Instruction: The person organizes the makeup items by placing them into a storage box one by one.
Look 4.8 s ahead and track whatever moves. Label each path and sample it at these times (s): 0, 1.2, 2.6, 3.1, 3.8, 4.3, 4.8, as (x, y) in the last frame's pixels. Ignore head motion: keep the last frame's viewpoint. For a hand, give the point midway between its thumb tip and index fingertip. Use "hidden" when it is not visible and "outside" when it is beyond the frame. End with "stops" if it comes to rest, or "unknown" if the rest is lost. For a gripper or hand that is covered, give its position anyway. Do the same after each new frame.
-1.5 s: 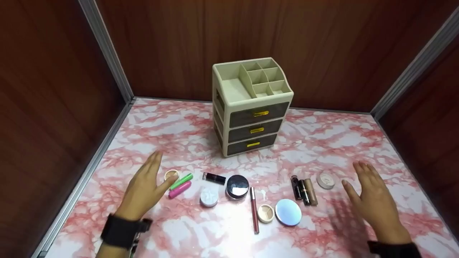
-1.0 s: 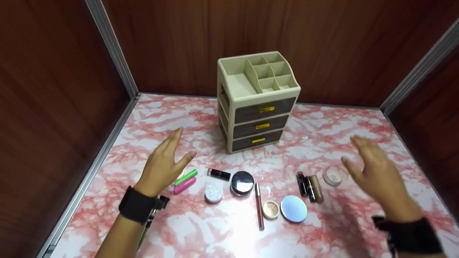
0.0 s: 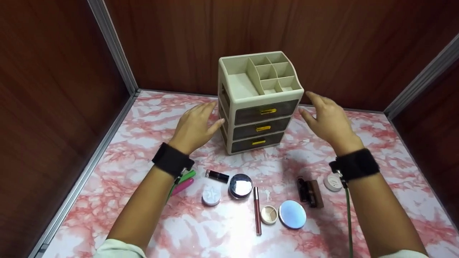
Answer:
translucent drawer with gold handle: (267, 112) (266, 111) (254, 112) stops
left hand: (223, 110) (236, 103) (224, 95) stops
right hand: (307, 99) (301, 89) (294, 98) stops

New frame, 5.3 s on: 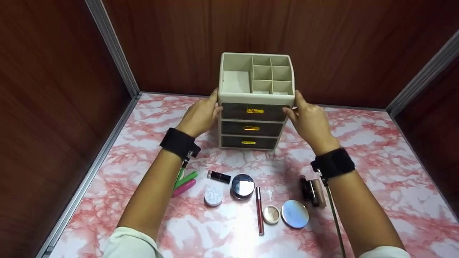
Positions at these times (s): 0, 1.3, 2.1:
left hand: (224, 96) (226, 83) (225, 84)
right hand: (293, 99) (260, 110) (259, 111)

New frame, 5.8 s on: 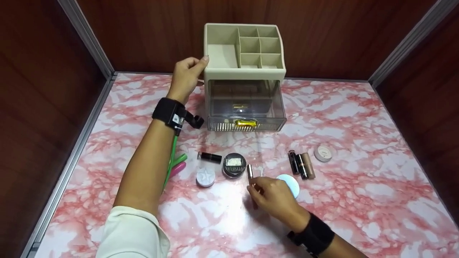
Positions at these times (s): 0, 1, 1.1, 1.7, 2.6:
round mirrored compact: (288, 186) (285, 187) (285, 186) (296, 168) (294, 109)
right hand: (253, 182) (283, 185) (283, 185) (296, 166) (292, 108)

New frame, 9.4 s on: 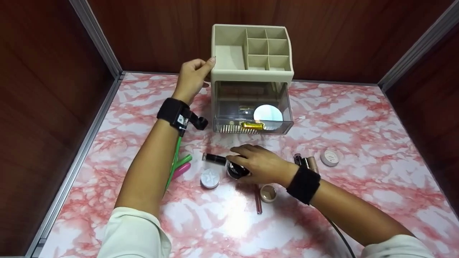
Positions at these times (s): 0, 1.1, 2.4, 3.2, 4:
round black-lidded powder jar: (239, 168) (241, 169) (245, 163) (250, 138) (250, 106)
right hand: (237, 168) (239, 171) (243, 164) (248, 137) (246, 103)

